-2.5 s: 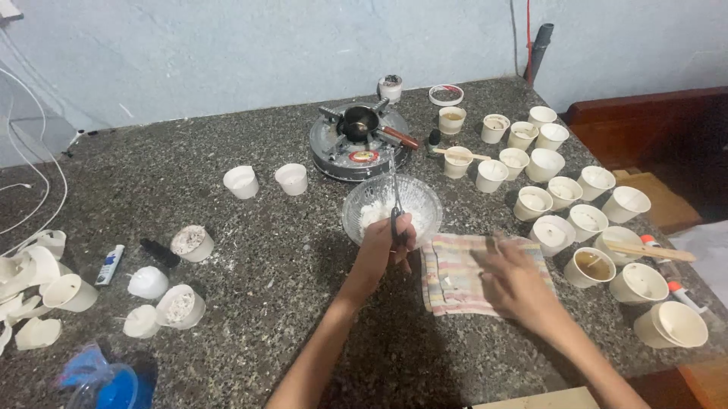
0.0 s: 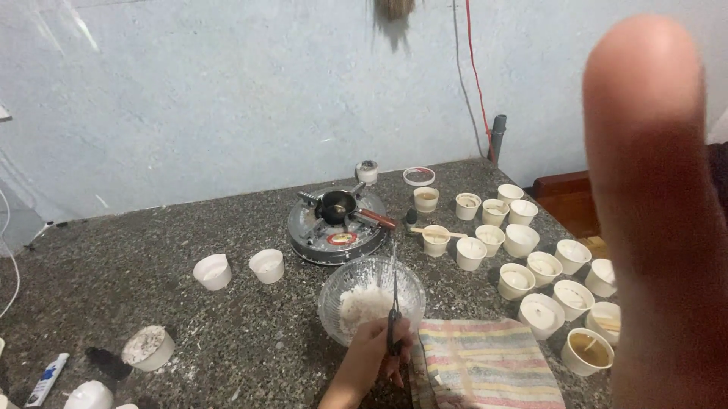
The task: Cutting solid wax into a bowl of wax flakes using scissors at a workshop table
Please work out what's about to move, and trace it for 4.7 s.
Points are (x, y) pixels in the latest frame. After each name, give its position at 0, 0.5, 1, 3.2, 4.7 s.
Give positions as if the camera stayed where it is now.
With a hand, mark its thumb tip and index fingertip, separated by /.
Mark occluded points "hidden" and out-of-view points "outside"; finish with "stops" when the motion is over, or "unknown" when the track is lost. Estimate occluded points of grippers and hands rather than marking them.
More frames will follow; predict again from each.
black-handled scissors: (395, 302) (395, 301) (355, 286) (347, 280) (323, 280)
left hand: (406, 317)/(410, 344) (402, 320)/(406, 345) (367, 296)/(376, 325) (362, 289)/(373, 310) (338, 288)/(347, 310)

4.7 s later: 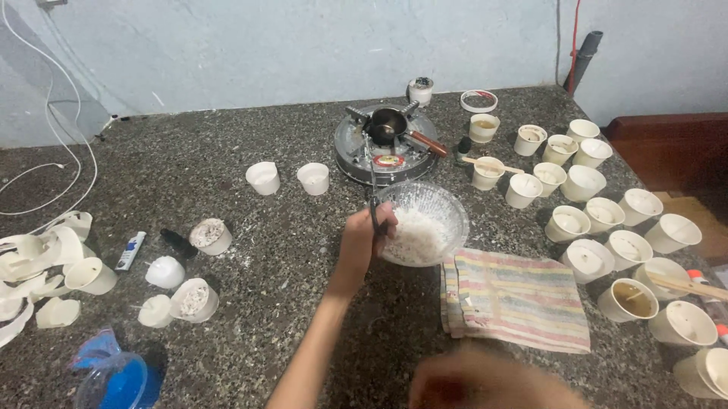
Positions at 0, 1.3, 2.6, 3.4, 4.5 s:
black-handled scissors: (374, 195) (383, 198) (406, 210) stops
white solid wax piece: hidden hidden (429, 165) (419, 207) (431, 174)
left hand: (388, 205)/(395, 227) (397, 209)/(401, 229) (405, 239)/(390, 252) (405, 235)/(389, 251) (405, 232)/(394, 252)
right hand: outside (406, 204)/(408, 192) (437, 158)/(443, 163) (420, 181)/(429, 159) (429, 194)/(428, 149)

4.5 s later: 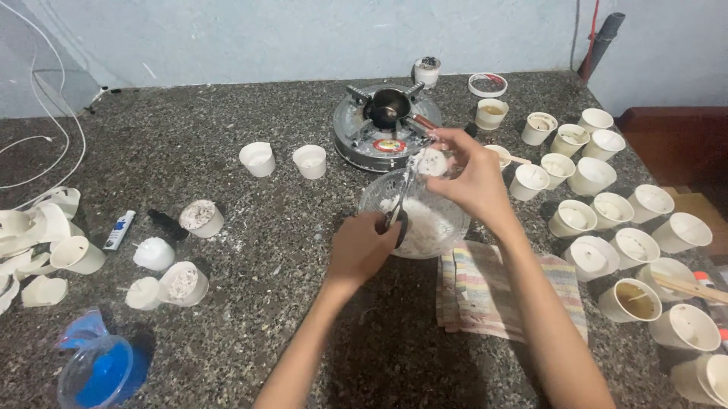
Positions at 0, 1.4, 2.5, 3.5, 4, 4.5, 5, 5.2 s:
left hand: (401, 221)/(390, 241) (403, 216)/(406, 238) (408, 223)/(407, 240) (408, 228)/(404, 236) (407, 228)/(403, 238) (412, 228)/(406, 243) (404, 229)/(397, 234) (409, 230)/(404, 230)
right hand: (429, 184)/(430, 135) (429, 173)/(434, 138) (422, 177)/(441, 154) (425, 170)/(444, 148) (426, 173)/(440, 153) (428, 167)/(441, 147) (422, 178)/(424, 156) (425, 176)/(429, 153)

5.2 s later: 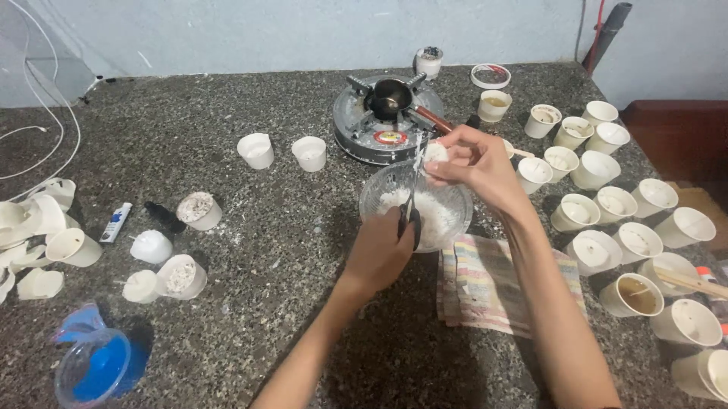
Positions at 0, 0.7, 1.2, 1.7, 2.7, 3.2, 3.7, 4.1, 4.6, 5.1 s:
left hand: (411, 223)/(405, 223) (411, 223)/(407, 228) (413, 225)/(405, 236) (411, 226)/(407, 242) (410, 225)/(400, 240) (413, 228)/(399, 233) (409, 228)/(404, 240) (409, 225)/(405, 229) (404, 216)/(397, 230) (405, 220)/(399, 237)
right hand: (428, 169)/(432, 145) (439, 154)/(452, 139) (444, 152)/(453, 143) (443, 153)/(444, 147) (448, 144)/(448, 143) (441, 148)/(443, 149) (450, 138)/(451, 143) (448, 135)/(444, 131) (422, 161)/(430, 153) (431, 155)/(438, 144)

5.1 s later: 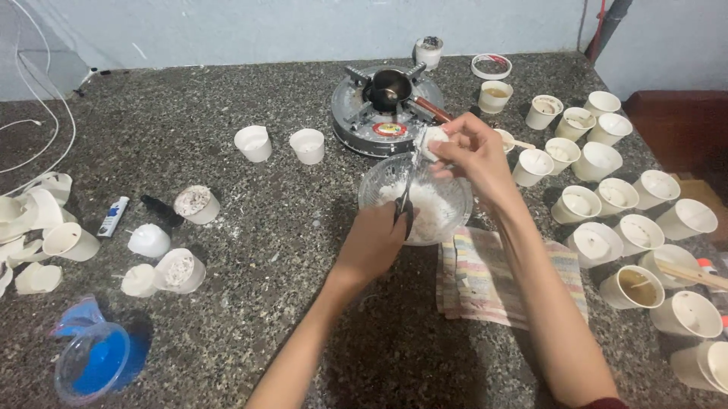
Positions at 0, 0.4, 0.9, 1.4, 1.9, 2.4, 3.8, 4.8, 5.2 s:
white solid wax piece: (433, 143) (439, 144) (449, 150) (444, 149) (454, 148) (449, 145) (434, 139) (441, 137) (435, 137)
right hand: (431, 147)/(438, 135) (440, 141)/(432, 140) (448, 148)/(448, 143) (445, 148)/(445, 144) (449, 141)/(451, 140) (448, 138)/(450, 136) (432, 169)/(428, 120) stops

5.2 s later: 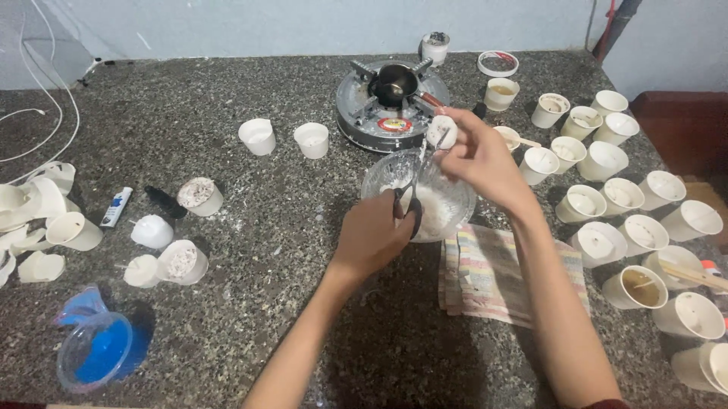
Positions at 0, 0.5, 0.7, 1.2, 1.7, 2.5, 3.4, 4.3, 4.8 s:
black-handled scissors: (415, 182) (416, 184) (416, 185) (419, 185) (422, 186) stops
white solid wax piece: (442, 133) (441, 137) (446, 137) (446, 135) (459, 131) (467, 135) (467, 135) (462, 132) (456, 132)
left hand: (412, 209)/(399, 219) (412, 211)/(396, 217) (411, 210)/(396, 222) (419, 214)/(405, 222) (414, 208)/(411, 234) (419, 208)/(420, 233) (433, 203)/(421, 239) (420, 211)/(417, 222) (421, 213)/(411, 227)
right hand: (440, 162)/(437, 114) (447, 134)/(445, 126) (451, 132)/(448, 123) (453, 131)/(454, 123) (462, 124)/(465, 114) (471, 128)/(473, 118) (475, 126)/(468, 116) (467, 119)/(466, 122) (463, 122)/(464, 116)

